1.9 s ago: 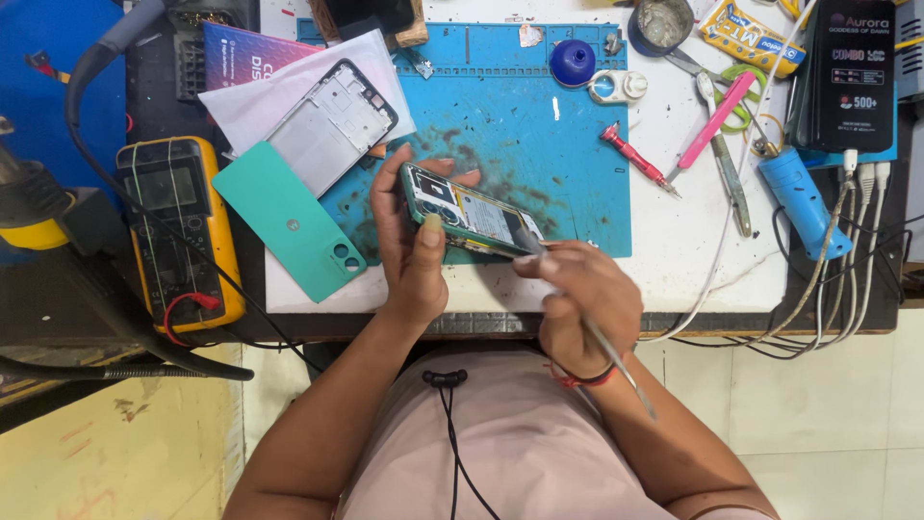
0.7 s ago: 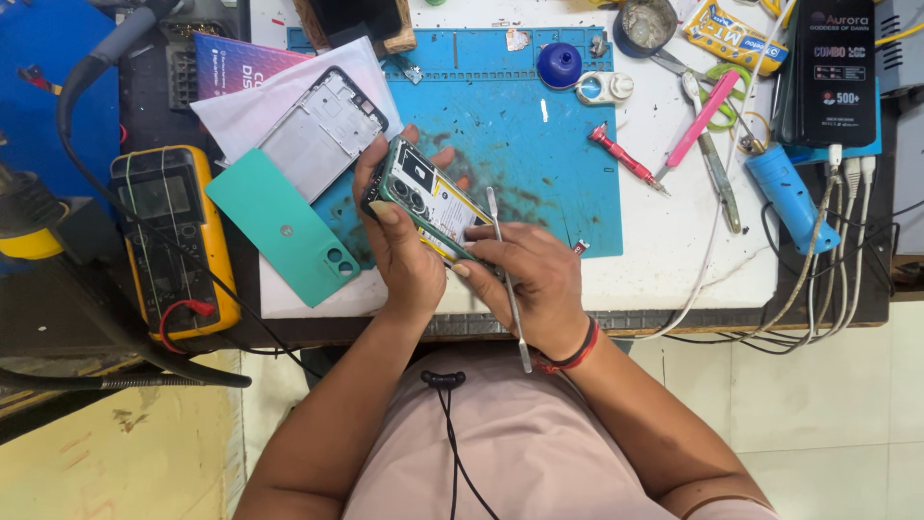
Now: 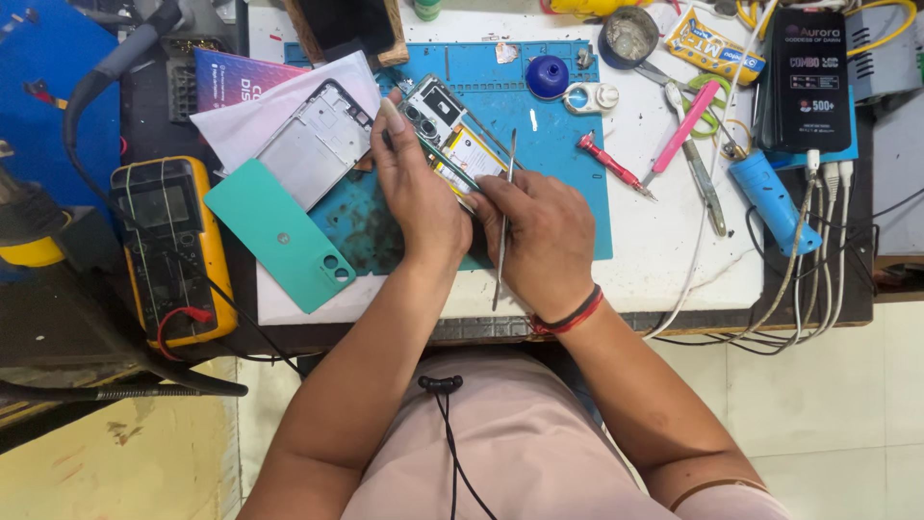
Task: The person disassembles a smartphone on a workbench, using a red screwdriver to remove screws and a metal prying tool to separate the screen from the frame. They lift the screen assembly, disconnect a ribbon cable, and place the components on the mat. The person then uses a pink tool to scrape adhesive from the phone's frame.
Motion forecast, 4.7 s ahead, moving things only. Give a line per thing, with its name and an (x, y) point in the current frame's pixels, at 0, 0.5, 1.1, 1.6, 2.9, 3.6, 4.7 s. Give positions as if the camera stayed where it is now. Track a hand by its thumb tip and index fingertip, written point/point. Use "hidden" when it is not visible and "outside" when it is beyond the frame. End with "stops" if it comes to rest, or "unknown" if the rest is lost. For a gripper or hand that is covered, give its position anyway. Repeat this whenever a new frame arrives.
opened smartphone body with yellow-edged battery: (453, 159) (453, 163) (449, 171) (452, 180) (440, 220) (477, 240) (487, 267)
green-edged phone midframe: (462, 144) (463, 146) (462, 149) (475, 154) (514, 86) stops
thin metal prying tool: (504, 221) (505, 220) (498, 222) (510, 222) (572, 184) (595, 279) (569, 229)
left hand: (388, 123)/(401, 95) (398, 133)/(394, 99) (401, 129)/(404, 93) (409, 131)/(403, 96) (327, 192)/(405, 149) (384, 186)/(461, 161) (422, 178)/(507, 186)
right hand: (474, 200)/(482, 186) (473, 198)/(481, 185) (471, 197)/(474, 180) (480, 197)/(486, 184) (530, 161)/(555, 119) (590, 234)/(601, 191) (511, 249)/(510, 218)

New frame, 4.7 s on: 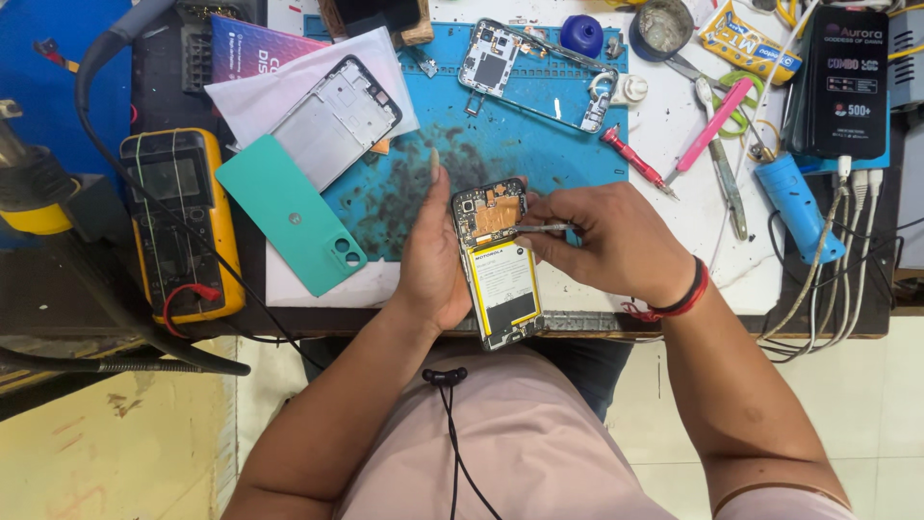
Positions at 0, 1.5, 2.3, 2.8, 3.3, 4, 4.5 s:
opened smartphone body with yellow-edged battery: (498, 264) (508, 266) (508, 267) (487, 217) stops
thin metal prying tool: (585, 228) (567, 250) (569, 259) (565, 240) (589, 198) (587, 161) (587, 161)
left hand: (435, 170)/(522, 182) (453, 175)/(531, 197) (447, 174)/(527, 189) (404, 183)/(442, 141) (441, 251)/(428, 212) (454, 270)/(446, 236) (460, 268)/(439, 226)
right hand: (524, 246)/(524, 215) (520, 264)/(517, 237) (515, 273)/(524, 257) (506, 284)/(530, 213) (567, 205)/(562, 180) (541, 233)/(559, 205) (539, 229)/(557, 206)

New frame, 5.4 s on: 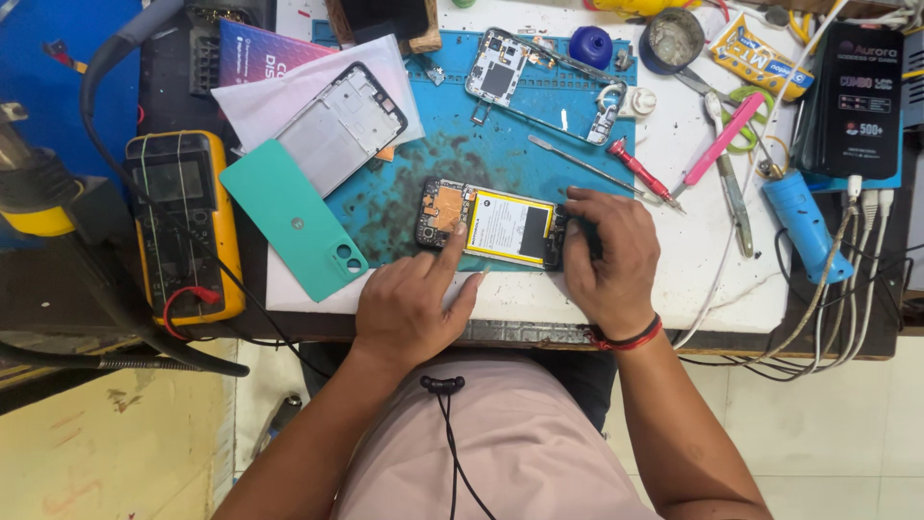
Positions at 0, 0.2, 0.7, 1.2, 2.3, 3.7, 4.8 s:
left hand: (477, 281)/(461, 225) (478, 280)/(462, 228) (480, 279)/(458, 225) (477, 278)/(456, 226) (473, 276)/(451, 219) (489, 285)/(471, 234) (483, 297)/(472, 248)
right hand: (579, 226)/(573, 208) (575, 228)/(570, 210) (591, 224)/(578, 205) (603, 218)/(590, 197) (601, 218)/(589, 200) (646, 97)/(646, 63) outside

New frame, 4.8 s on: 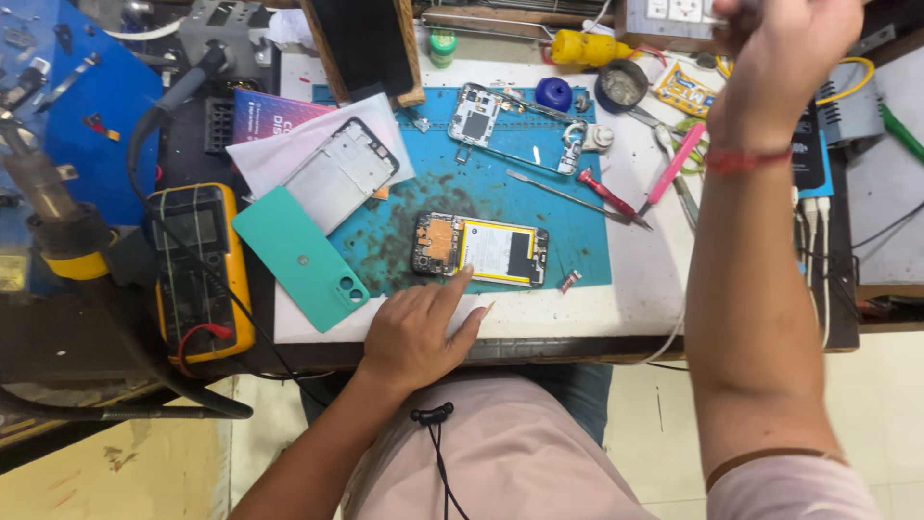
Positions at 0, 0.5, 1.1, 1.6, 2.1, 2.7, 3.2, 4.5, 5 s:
black display panel with ribbon cable: (739, 20) (513, 256) (556, 222) (561, 241) (561, 233) stops
left hand: (480, 310)/(467, 265) (526, 282)/(510, 202) (473, 243)/(484, 244) (470, 234)/(456, 211) (461, 271)/(445, 245) (477, 288)/(466, 258) (477, 291)/(467, 259) (477, 292)/(467, 268) (473, 295)/(453, 250)
right hand: outside (549, 313)/(560, 282) (581, 295)/(590, 232) (573, 266)/(574, 213) (466, 230)/(468, 225) (454, 239)/(483, 239) (454, 239)/(481, 238) (452, 241)/(479, 235) (472, 190)/(480, 177)

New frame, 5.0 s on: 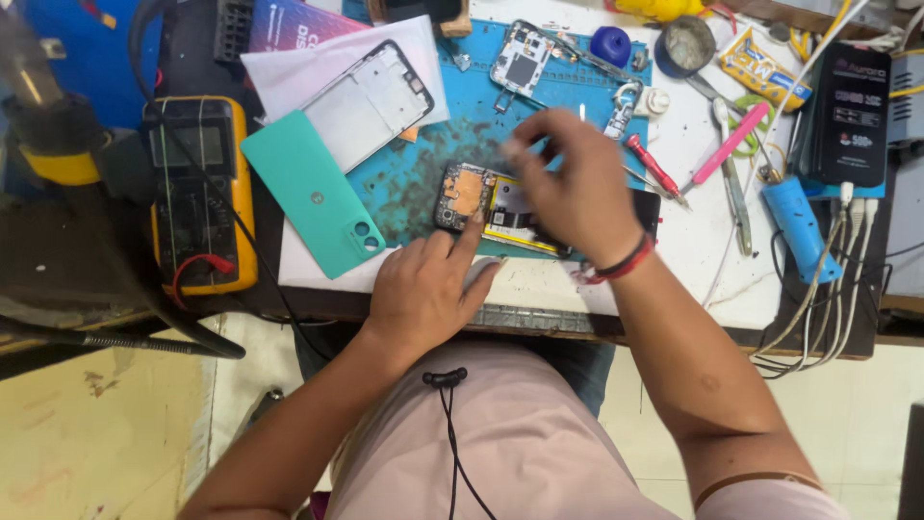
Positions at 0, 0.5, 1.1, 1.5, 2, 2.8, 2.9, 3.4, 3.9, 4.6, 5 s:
left hand: (494, 268)/(478, 216) (499, 270)/(482, 211) (486, 268)/(467, 213) (487, 267)/(472, 208) (488, 313)/(476, 215) (481, 324)/(472, 211) stops
right hand: (512, 152)/(523, 138) (487, 178)/(507, 162) (481, 181)/(500, 162) (481, 170)/(495, 148) (495, 280)/(506, 256) (471, 310)/(495, 245) stops

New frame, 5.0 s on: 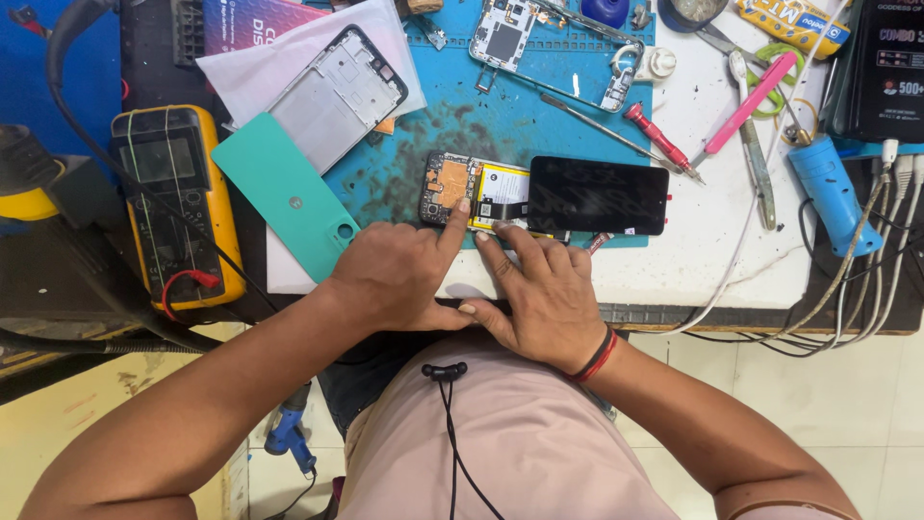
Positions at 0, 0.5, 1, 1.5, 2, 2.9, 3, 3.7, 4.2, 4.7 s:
left hand: (472, 318)/(456, 203) (471, 320)/(458, 203) (472, 317)/(461, 204) (484, 283)/(436, 188) (476, 269)/(433, 194) (474, 268)/(434, 196) (471, 268)/(434, 196) stops
right hand: (465, 307)/(486, 235) (464, 306)/(486, 236) (469, 305)/(486, 241) (508, 157)/(502, 141) (481, 171)/(469, 161) (479, 202)/(465, 195) (474, 209)/(461, 204) (468, 209)/(457, 195) (572, 247)/(573, 157) outside

